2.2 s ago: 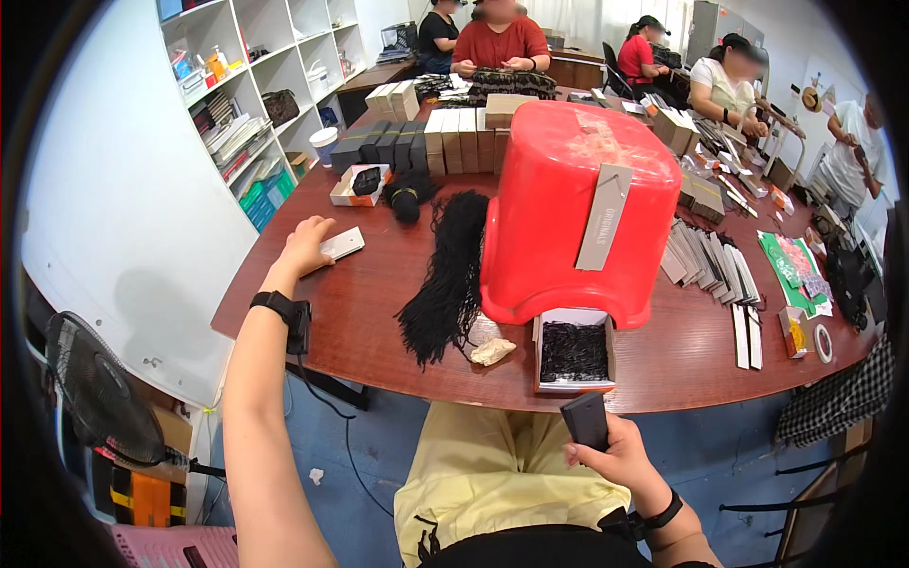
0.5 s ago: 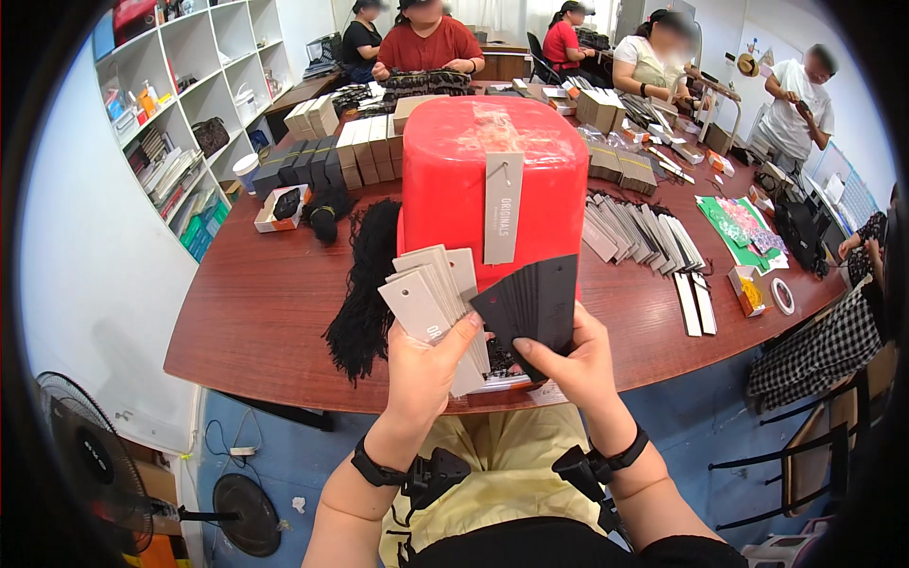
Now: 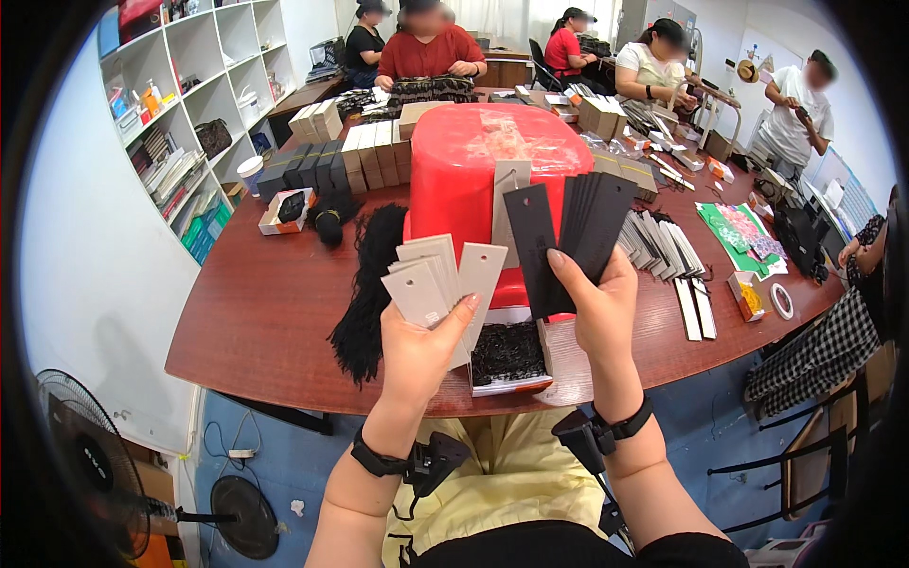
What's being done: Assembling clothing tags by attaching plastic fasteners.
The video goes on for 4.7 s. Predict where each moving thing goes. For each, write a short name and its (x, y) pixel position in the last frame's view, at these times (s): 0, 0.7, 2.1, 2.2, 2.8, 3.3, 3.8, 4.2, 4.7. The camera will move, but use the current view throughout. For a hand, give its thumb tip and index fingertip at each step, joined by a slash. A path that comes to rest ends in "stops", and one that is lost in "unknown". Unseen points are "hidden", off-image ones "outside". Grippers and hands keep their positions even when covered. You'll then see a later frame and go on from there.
stack of beige tags: (429, 291) (454, 232) (426, 256) (433, 255) (448, 338) (468, 330) (412, 434) (304, 566) outside
stack of black tags: (579, 234) (562, 216) (585, 217) (588, 218) (584, 305) (502, 450) (546, 429) (485, 504) outside
single beige tag: (477, 288) (508, 232) (511, 219) stops
left hand: (474, 297)/(463, 278) (498, 235)/(477, 218) (455, 256)/(440, 233) (458, 253)/(442, 228) (465, 295)/(452, 296) (489, 290)/(494, 275) (415, 384)/(385, 390) outside (409, 564)/(384, 564)
right hand: (554, 252)/(561, 231) (531, 231)/(541, 211) (558, 237)/(561, 218) (560, 231)/(562, 214) (564, 308)/(569, 288) (476, 493)/(483, 436) (498, 475)/(498, 431) (483, 548)/(472, 498) outside

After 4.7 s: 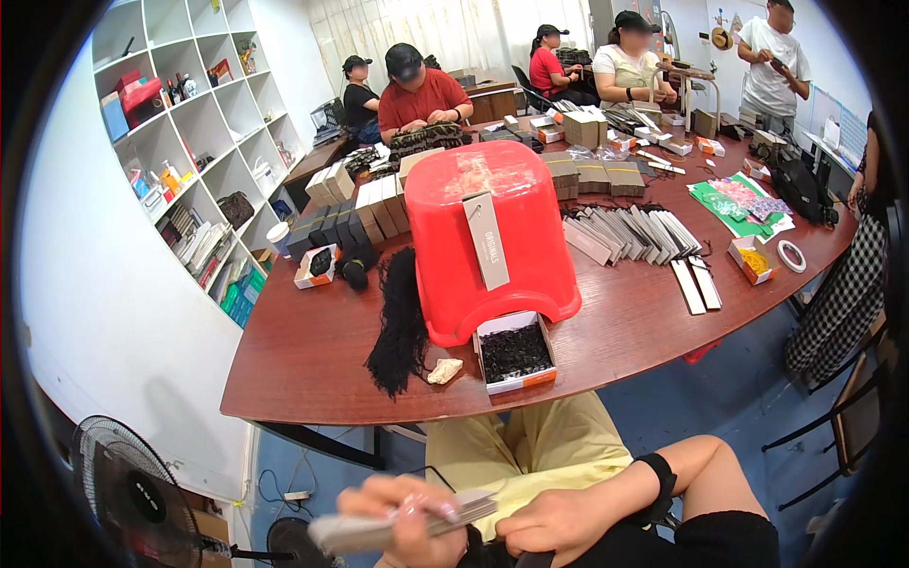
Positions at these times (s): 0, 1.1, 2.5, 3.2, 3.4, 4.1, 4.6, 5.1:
stack of beige tags: (402, 521) (448, 432) (344, 363) stops
stack of black tags: (534, 559) (544, 540) (617, 327) stops
black wrist camera with strap: (444, 423) (444, 423) (444, 423) (491, 511) (467, 548) (491, 543) (481, 536) (577, 447)
left hand: (414, 504)/(396, 507) (476, 400)/(456, 412) (337, 327)/(312, 314) (547, 424)/(527, 379) (599, 554)/(617, 526) (628, 530)/(623, 448) (609, 520)/(624, 478) (541, 492)/(555, 448)
right hand: outside/(522, 553) (563, 530)/(549, 506) (609, 331)/(620, 302) (528, 510)/(502, 479) (565, 552)/(537, 538) (593, 546)/(568, 524) (591, 530)/(577, 501) (605, 454)/(594, 436)

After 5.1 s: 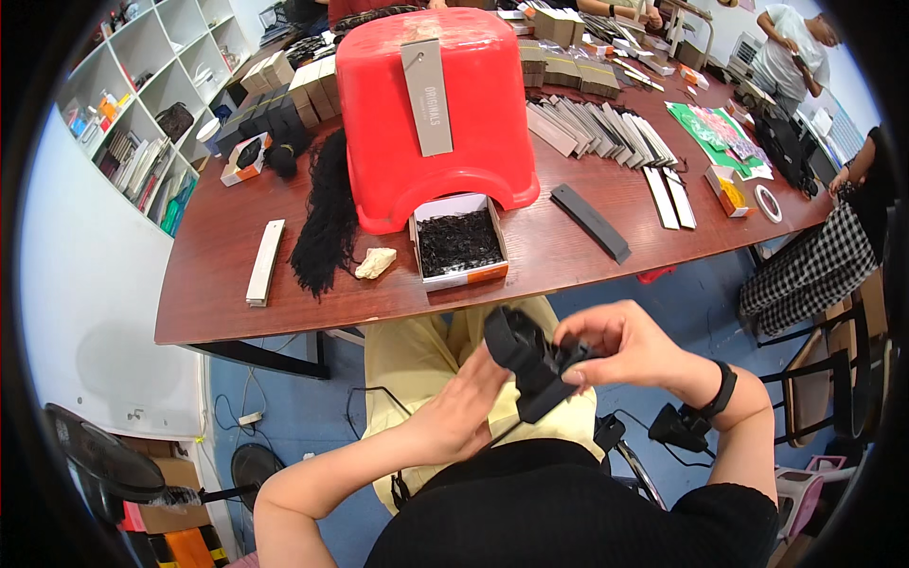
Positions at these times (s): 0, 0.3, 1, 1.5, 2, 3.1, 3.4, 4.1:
black wrist camera with strap: (533, 365) (493, 339) (482, 399) (437, 332) (450, 339) (498, 305) (501, 297) (426, 305)
left hand: (488, 415)/(505, 363) (458, 409)/(460, 325) (491, 464)/(460, 401) (381, 347)/(427, 345) (400, 348)/(439, 353) (536, 347)/(504, 299) (511, 331)/(496, 285) (567, 399)/(600, 349)
right hand: (567, 378)/(554, 354) (526, 386)/(530, 333) (517, 456)/(532, 388) (465, 382)/(459, 310) (491, 393)/(471, 338) (598, 207)/(596, 198) (574, 267)/(571, 274) (430, 281)/(445, 285)

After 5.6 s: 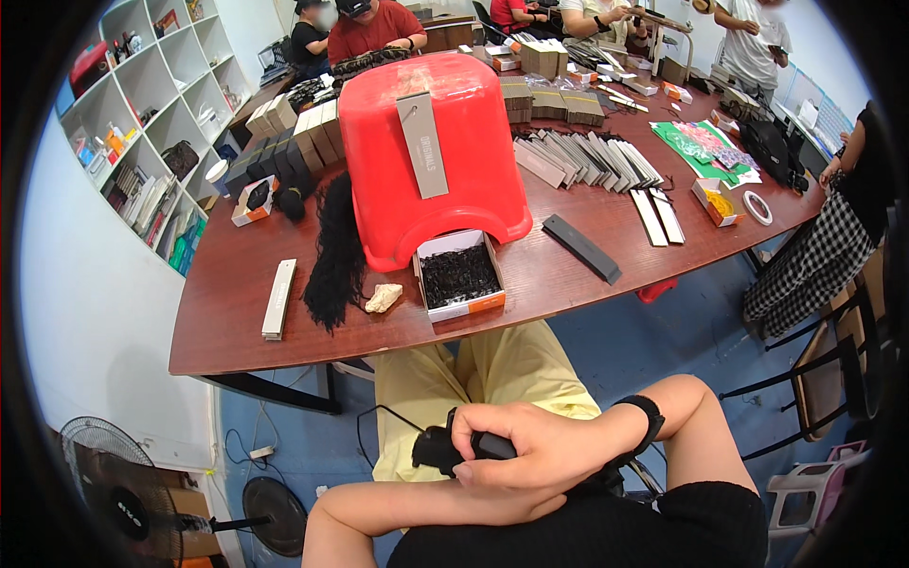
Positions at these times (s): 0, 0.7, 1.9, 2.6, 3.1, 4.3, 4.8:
black wrist camera with strap: (452, 446) (456, 409) (437, 395) (419, 385) (407, 400) (401, 365) (396, 403)
left hand: (547, 488)/(569, 456) (555, 493)/(566, 457) (538, 520)/(556, 486) (471, 422)/(423, 367) (338, 347)/(330, 332) (397, 399)/(396, 392) (425, 389)/(429, 343)
right hand: (464, 475)/(470, 455) (474, 443)/(487, 422) (457, 426)/(469, 409) (440, 346)/(427, 374) (428, 359)/(401, 375) (408, 367)/(393, 345) (435, 444)/(396, 430)

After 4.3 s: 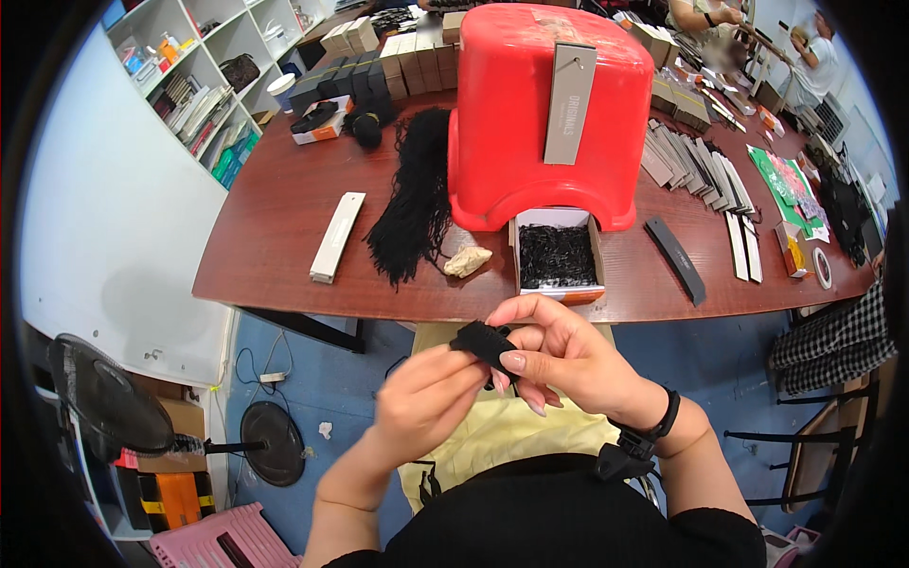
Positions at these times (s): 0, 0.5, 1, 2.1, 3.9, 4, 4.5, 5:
black wrist camera with strap: (486, 348) (478, 395) (487, 382) (446, 412) (498, 456) (498, 456) (498, 456) hidden
left hand: (473, 386)/(477, 380) (503, 378)/(531, 334) (489, 361)/(309, 246) (532, 149)/(538, 136) (649, 404)/(662, 327) (614, 365)/(627, 303) unknown
right hand: (508, 360)/(489, 329) (513, 448)/(479, 431) (483, 441)/(471, 338) (444, 455)/(430, 403) (723, 194)/(707, 211) (697, 210)/(684, 221) unknown

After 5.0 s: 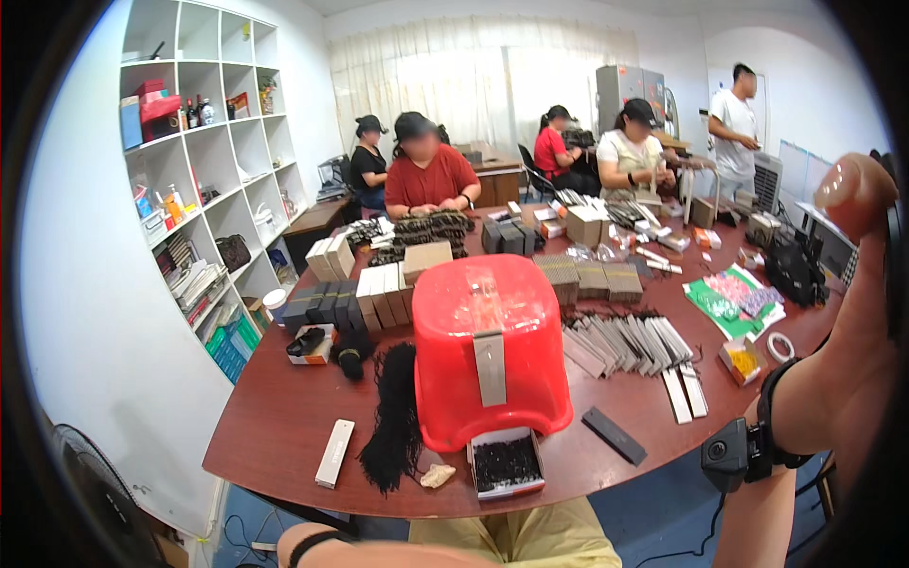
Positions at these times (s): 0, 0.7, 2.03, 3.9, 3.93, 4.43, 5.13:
stack of black tags: (614, 435) (614, 435) (614, 435) (614, 435) (614, 435) (614, 435) (607, 417)

